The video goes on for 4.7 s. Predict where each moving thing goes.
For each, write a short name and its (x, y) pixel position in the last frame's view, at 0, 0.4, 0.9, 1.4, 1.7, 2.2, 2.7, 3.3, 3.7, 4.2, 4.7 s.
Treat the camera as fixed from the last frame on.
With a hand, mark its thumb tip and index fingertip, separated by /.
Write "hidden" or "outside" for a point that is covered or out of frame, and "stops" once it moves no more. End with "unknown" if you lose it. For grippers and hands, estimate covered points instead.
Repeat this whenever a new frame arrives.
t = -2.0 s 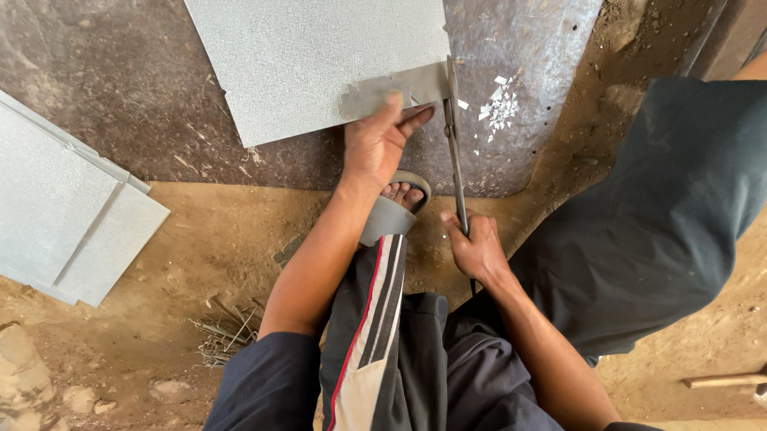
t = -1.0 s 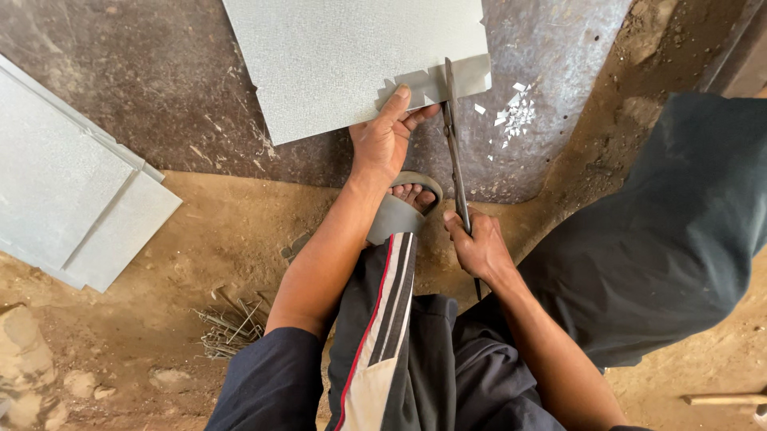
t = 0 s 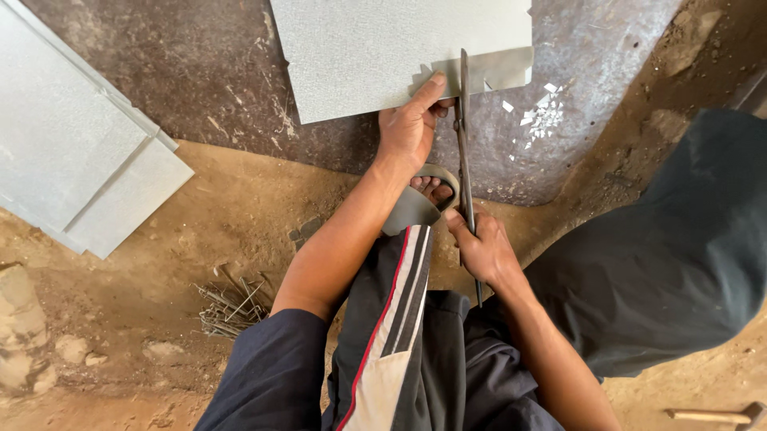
notched galvanized metal sheet: (401, 50) (398, 47) (375, 40) (328, 36) (318, 36) (324, 58) (324, 60) (331, 67) (335, 69) (336, 66) (330, 67)
small notched metal template strip: (477, 73) (478, 73) (462, 86) (408, 71) (386, 72) (384, 74) (383, 75) (353, 86) (353, 89) stops
long metal tin snips: (464, 162) (465, 161) (562, 198) (536, 182) (512, 170) (478, 174) (487, 156) (478, 125) (462, 113) (463, 105) (452, 119)
left hand: (441, 79)/(435, 67) (429, 73)/(433, 67) (409, 88)/(404, 67) (351, 70)/(340, 52) (331, 76)/(326, 69) (331, 72)/(324, 72) (325, 73)/(318, 82) (285, 82)/(284, 83) (285, 85)/(284, 79) (285, 84)/(283, 76) (286, 88)/(285, 84)
right hand: (453, 214)/(460, 229) (456, 216)/(454, 225) (533, 238)/(507, 228) (518, 231)/(498, 226) (511, 217)/(527, 228) (517, 204)/(544, 206) (526, 188)/(564, 193) (534, 137)/(546, 139) (515, 121)/(540, 115) (511, 111)/(540, 102) (502, 132)/(549, 119)

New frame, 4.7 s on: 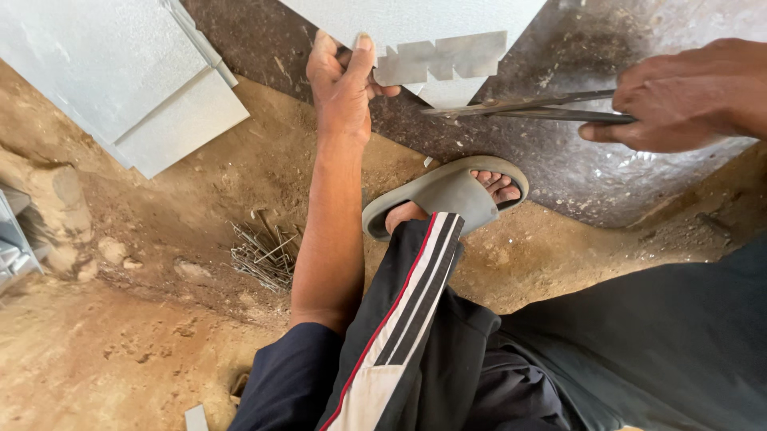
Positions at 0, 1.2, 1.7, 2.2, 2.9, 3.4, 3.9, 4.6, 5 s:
notched galvanized metal sheet: (419, 22) outside (564, 11) (546, 23) (472, 80) (460, 83) (449, 78) (491, 27) (536, 51)
small notched metal template strip: (440, 59) (626, 1) outside outside (525, 84) (521, 84) (532, 81) outside outside
long metal tin snips: (539, 108) (562, 194) (582, 172) (584, 176) (590, 180) (584, 177) (571, 182) (569, 223) (591, 220)
left hand: (365, 38)/(363, 32) (533, 40)/(534, 47) (517, 33)/(536, 39) (515, 30)/(513, 11) (435, 85)/(424, 58) (432, 88)/(419, 61) (420, 84)/(410, 57) (438, 27)/(451, 27) (511, 102)/(545, 79)
right hand: (596, 138)/(659, 134) (527, 230)/(512, 215) (542, 194)/(530, 218) (549, 192)/(522, 217) (622, 215)/(651, 222) (627, 213)/(654, 228) (573, 204)/(605, 204) (535, 251)/(512, 241) (542, 240)/(538, 268)

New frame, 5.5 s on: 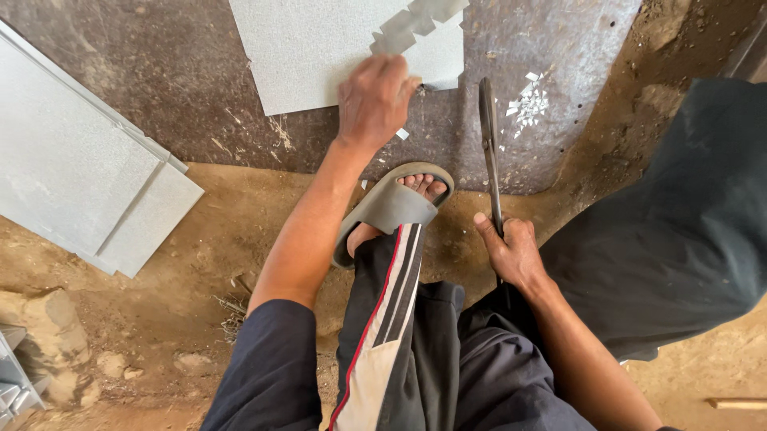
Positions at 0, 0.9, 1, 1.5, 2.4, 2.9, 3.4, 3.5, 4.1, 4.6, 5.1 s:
small notched metal template strip: (416, 23) (415, 26) (423, 7) (424, 5) (393, 38) (393, 38) (393, 38) (393, 38) (416, 14) (408, 134) (395, 157)
long metal tin snips: (493, 180) (473, 155) (466, 148) (470, 151) (586, 100) stops
left hand: (418, 80)/(399, 86) (408, 29)/(384, 25) (411, 30)/(385, 29) (407, 28)/(384, 24) (324, 144)/(321, 134) (318, 149)/(314, 143) (329, 141)/(325, 135) (337, 132)/(333, 126) (388, 56)/(380, 28) (385, 138)/(402, 121) (374, 98)/(368, 59)
right hand: (478, 216)/(493, 242) (477, 184)/(487, 200) (474, 183)/(488, 200) (481, 185)/(489, 199) (452, 162)/(454, 142) (376, 149)/(377, 149) (490, 137)/(486, 126) (457, 154)/(456, 129) (479, 101)/(493, 65) (478, 75)/(478, 50) (462, 98)/(473, 74)

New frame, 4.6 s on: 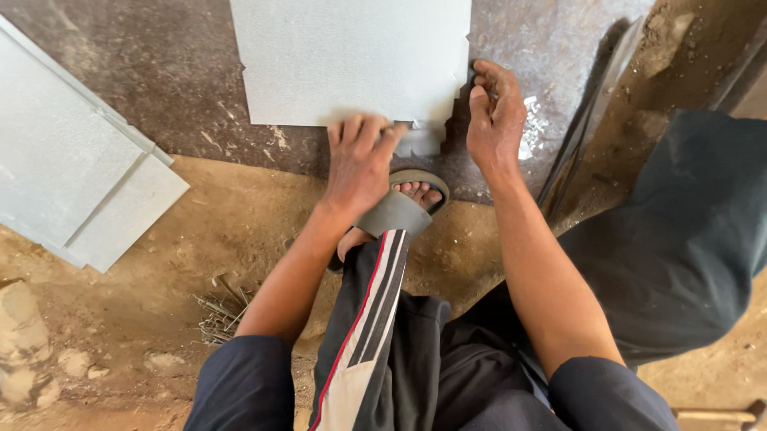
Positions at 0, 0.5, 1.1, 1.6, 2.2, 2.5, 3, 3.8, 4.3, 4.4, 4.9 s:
notched galvanized metal sheet: (352, 60) (350, 56) (353, 36) (336, 25) (321, 42) (285, 68) (298, 73) (351, 65) (358, 57) stops
small notched metal template strip: (407, 141) (394, 164) stops
left hand: (382, 144)/(400, 128) (374, 102)/(371, 63) (380, 87)/(372, 49) (360, 78)/(361, 47) (382, 96)/(353, 67) (351, 93)/(344, 83) (275, 126)/(289, 116) (276, 115)/(254, 92) (284, 122)/(245, 87) (290, 125)/(244, 84) (288, 129)/(243, 84)
right hand: (479, 88)/(481, 62) (461, 108)/(474, 86) (462, 76)/(472, 51) (451, 65)/(456, 96) (337, 126)/(379, 172) (393, 99)/(413, 87) (410, 96)/(404, 114) (446, 108)/(477, 66) (445, 109)/(466, 59) (446, 107)/(465, 57) (442, 109)/(464, 49)

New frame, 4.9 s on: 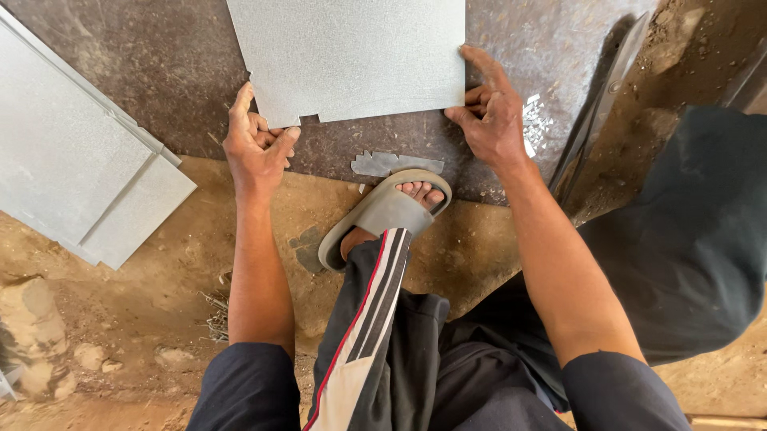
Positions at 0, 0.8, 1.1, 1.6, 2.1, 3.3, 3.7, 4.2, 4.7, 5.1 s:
notched galvanized metal sheet: (352, 55) (357, 65) (356, 64) (350, 61) (351, 70) (348, 65) (348, 66) (355, 67) (359, 65) (352, 71)
small notched metal template strip: (397, 164) (397, 164) (397, 164) (359, 128) (435, 94) (432, 94) (421, 95) stops
left hand: (293, 129)/(249, 86) (289, 127)/(245, 86) (366, 157)/(358, 130) (371, 132)/(373, 125) (428, 124)/(431, 83) (422, 112)/(432, 102) (408, 114)/(413, 104) (417, 133)/(408, 116) (424, 99)/(428, 89) (426, 100)/(426, 86)
right hand: (444, 109)/(467, 48) (445, 113)/(466, 51) (447, 110)/(472, 66) (446, 106)/(462, 72) (450, 110)/(473, 78) (448, 108)/(471, 79) (449, 94)/(474, 74) (452, 97)/(476, 77) (465, 101)/(489, 77) (547, 174)/(585, 171)

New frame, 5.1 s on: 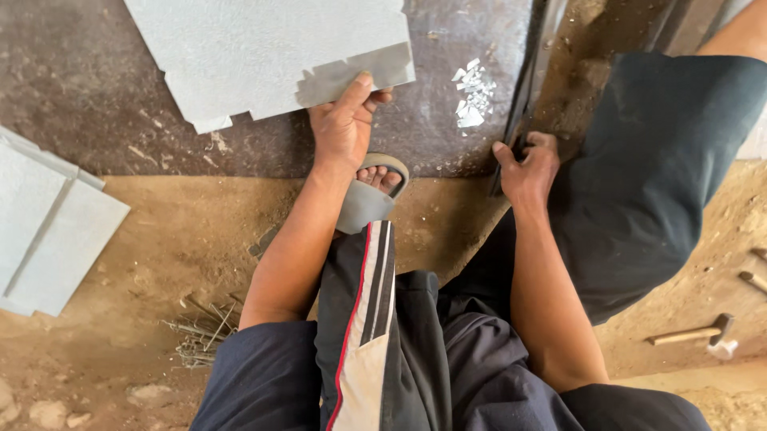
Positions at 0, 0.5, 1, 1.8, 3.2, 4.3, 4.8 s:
notched galvanized metal sheet: (278, 55) (280, 50) (279, 47) (279, 51) (280, 47) (301, 39) (309, 42)
small notched metal template strip: (355, 74) (355, 74) (355, 72) (353, 71) (352, 70) (377, 55) (385, 51)
long metal tin snips: (530, 84) (533, 95) (512, 129) (420, 148) (418, 145) (413, 143) (402, 159)
left hand: (363, 78)/(361, 63) (364, 76)/(363, 59) (365, 74)/(372, 60) (365, 71)/(375, 66) (362, 73)/(367, 64) (351, 63)/(350, 52) (355, 63)/(344, 56)
right hand: (495, 138)/(529, 129) (525, 135)/(516, 142) (465, 180)/(451, 201) (416, 194)/(413, 192) (411, 191)/(430, 213) (410, 189)/(427, 207) (409, 202)/(397, 204)

